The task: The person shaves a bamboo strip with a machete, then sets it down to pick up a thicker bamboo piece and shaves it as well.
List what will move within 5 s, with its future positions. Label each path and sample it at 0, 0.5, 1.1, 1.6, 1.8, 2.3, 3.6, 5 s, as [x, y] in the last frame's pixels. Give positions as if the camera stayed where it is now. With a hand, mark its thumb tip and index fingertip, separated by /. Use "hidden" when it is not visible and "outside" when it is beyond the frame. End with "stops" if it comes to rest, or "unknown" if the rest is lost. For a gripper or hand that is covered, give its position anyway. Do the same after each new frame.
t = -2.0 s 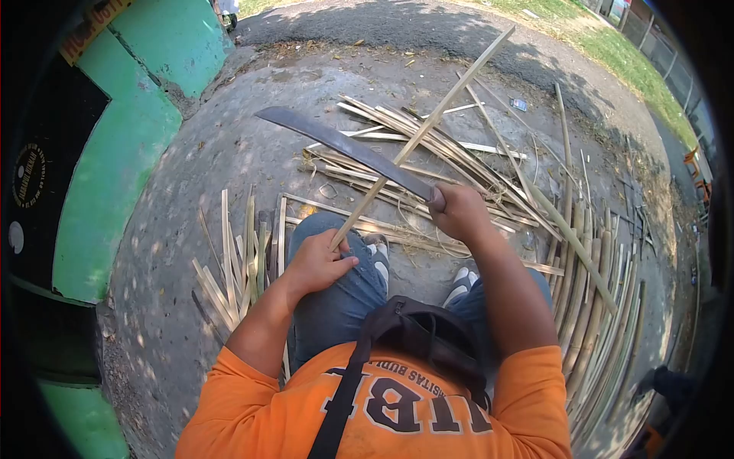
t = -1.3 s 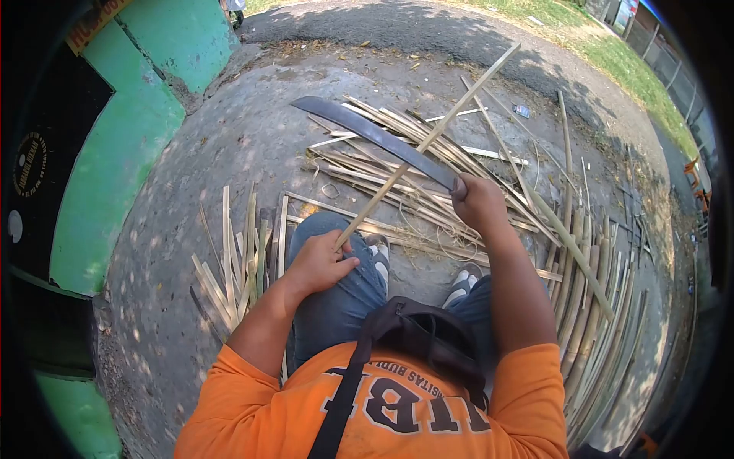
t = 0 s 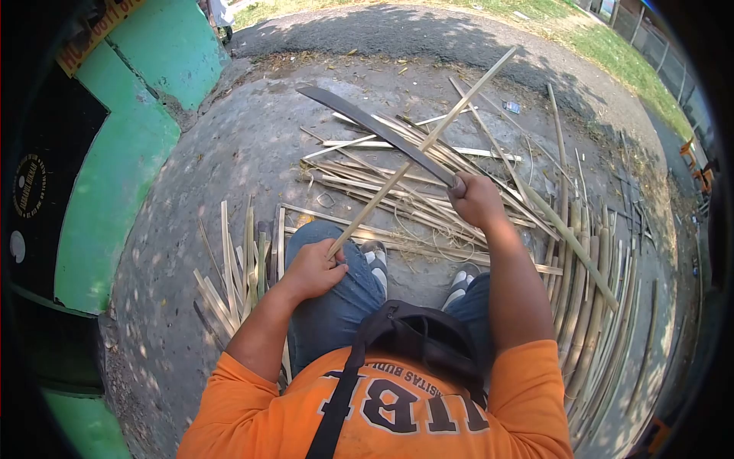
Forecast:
machete: [392, 138] [358, 213] [518, 104] [566, 138] [552, 138] [510, 130] [350, 171] [357, 170]
long flat bamboo strip: [421, 149] [428, 157] [428, 154] [456, 161] [459, 174] [439, 168] [403, 138] [400, 154]
left hand: [346, 268]/[336, 259] [346, 269]/[338, 261] [350, 283]/[343, 277] [351, 321]/[342, 313] [353, 327]/[342, 320] [329, 322]/[320, 301] [360, 250]/[346, 246] [360, 254]/[342, 246]
right hand: [450, 188]/[454, 189] [435, 208]/[442, 207] [495, 160]/[500, 168] [529, 159]/[514, 148] [525, 154]/[500, 143] [465, 144]/[461, 138] [431, 193]/[435, 188] [431, 186]/[435, 191]

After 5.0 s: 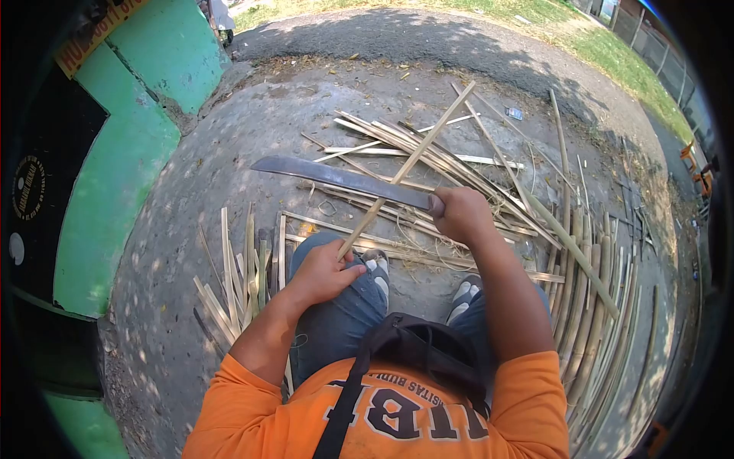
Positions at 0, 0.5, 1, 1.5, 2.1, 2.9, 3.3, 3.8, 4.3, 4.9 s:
machete: [361, 184] [347, 204] [355, 202] [346, 201] [343, 205] [371, 173] [361, 184] [351, 199] [349, 219] [349, 206]
right hand: [437, 201]/[441, 205] [426, 220]/[429, 217] [432, 205]/[438, 209] [427, 217]/[430, 216] [423, 221]/[430, 222] [441, 198]/[445, 202] [436, 208]/[440, 206] [433, 212]/[437, 211] [428, 226]/[431, 223] [428, 225]/[430, 223]

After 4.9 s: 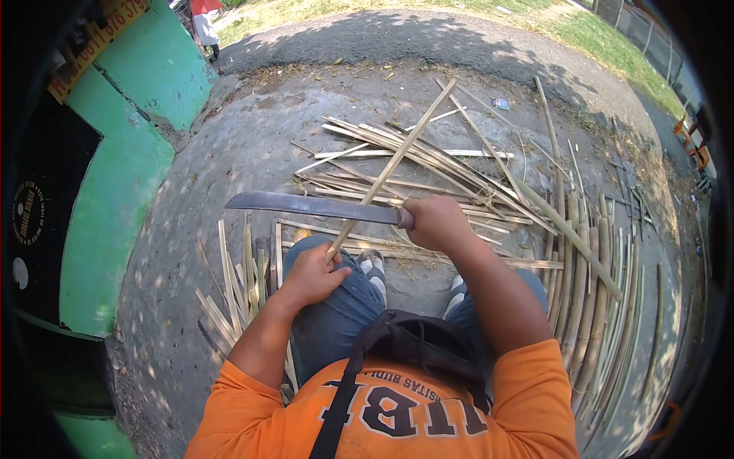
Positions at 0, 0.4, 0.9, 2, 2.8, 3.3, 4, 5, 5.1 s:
machete: [333, 208] [386, 142] [362, 174] [338, 207] [355, 178] [339, 208] [391, 142] [420, 125] [443, 115]
long flat bamboo strip: [389, 168] [393, 175] [393, 176] [389, 170] [389, 175] [396, 171] [396, 174] [408, 178] [410, 180]
right hand: [411, 220]/[413, 218] [441, 190]/[442, 189] [434, 202]/[437, 205] [414, 223]/[416, 221] [429, 202]/[431, 202] [418, 214]/[420, 213] [450, 184]/[453, 186] [475, 173]/[479, 174] [484, 168]/[487, 170]

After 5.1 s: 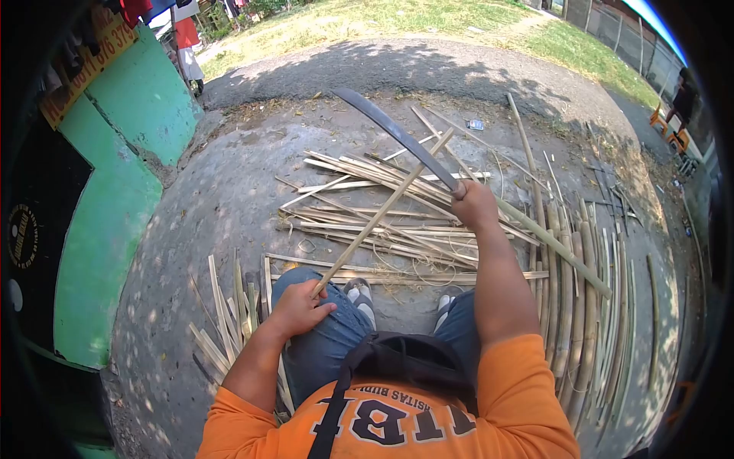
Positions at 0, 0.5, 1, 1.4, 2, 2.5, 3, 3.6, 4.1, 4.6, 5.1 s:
machete: [413, 145] [496, 159] [517, 160] [496, 131] [454, 127] [370, 125] [392, 124] [466, 120] [449, 119] [322, 201] [308, 233]
long flat bamboo strip: [384, 209] [394, 202] [402, 192] [254, 63] [205, 225] [278, 213] [313, 210] [343, 251] [360, 259] [351, 200] [336, 200]
left hand: [334, 308]/[321, 297] [337, 307]/[321, 298] [320, 282]/[317, 295] [216, 234]/[224, 241] [183, 227]/[195, 212] [231, 224]/[244, 210] [262, 218]/[276, 208] [284, 316]/[252, 282] [293, 340]/[284, 336] [307, 304]/[296, 313] [308, 309]/[293, 317]
right hand: [454, 191]/[458, 192] [484, 192]/[491, 195] [490, 184]/[492, 190] [482, 194]/[487, 194] [444, 187]/[450, 194] [366, 205]/[366, 190] [385, 203]/[381, 191] [431, 191]/[426, 190] [421, 202]/[414, 191] [391, 238]/[399, 230] [378, 244]/[380, 241]

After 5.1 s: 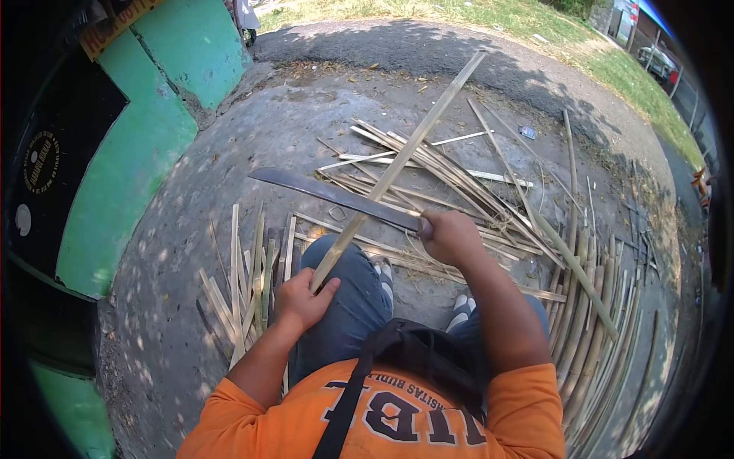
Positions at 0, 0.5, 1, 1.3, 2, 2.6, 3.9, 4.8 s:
machete: [353, 202] [336, 237] [326, 237] [330, 238] [395, 160] [387, 155] [339, 220] [346, 213]
right hand: [425, 230]/[426, 228] [416, 253]/[415, 247] [407, 247]/[414, 250] [409, 246]/[414, 243] [447, 208]/[451, 210] [446, 207]/[450, 209] [419, 241]/[420, 236] [424, 231]/[426, 229]

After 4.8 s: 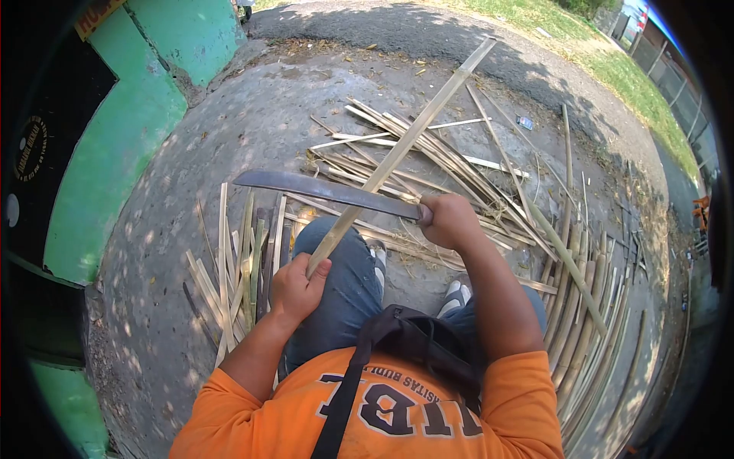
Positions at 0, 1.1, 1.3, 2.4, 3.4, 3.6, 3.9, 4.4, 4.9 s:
machete: [344, 194] [333, 207] [359, 171] [339, 216] [331, 224] [345, 211] [321, 227] [316, 229] [342, 201]
long flat bamboo strip: [393, 157] [399, 160] [398, 159] [402, 169] [398, 172] [395, 171] [399, 172] [396, 170] [390, 167]
right hand: [426, 216]/[428, 215] [420, 222]/[421, 219] [434, 206]/[435, 206] [423, 228]/[424, 224] [413, 228]/[418, 227] [421, 221]/[426, 222] [404, 235]/[409, 232] [397, 241]/[403, 236] [422, 224]/[425, 221]

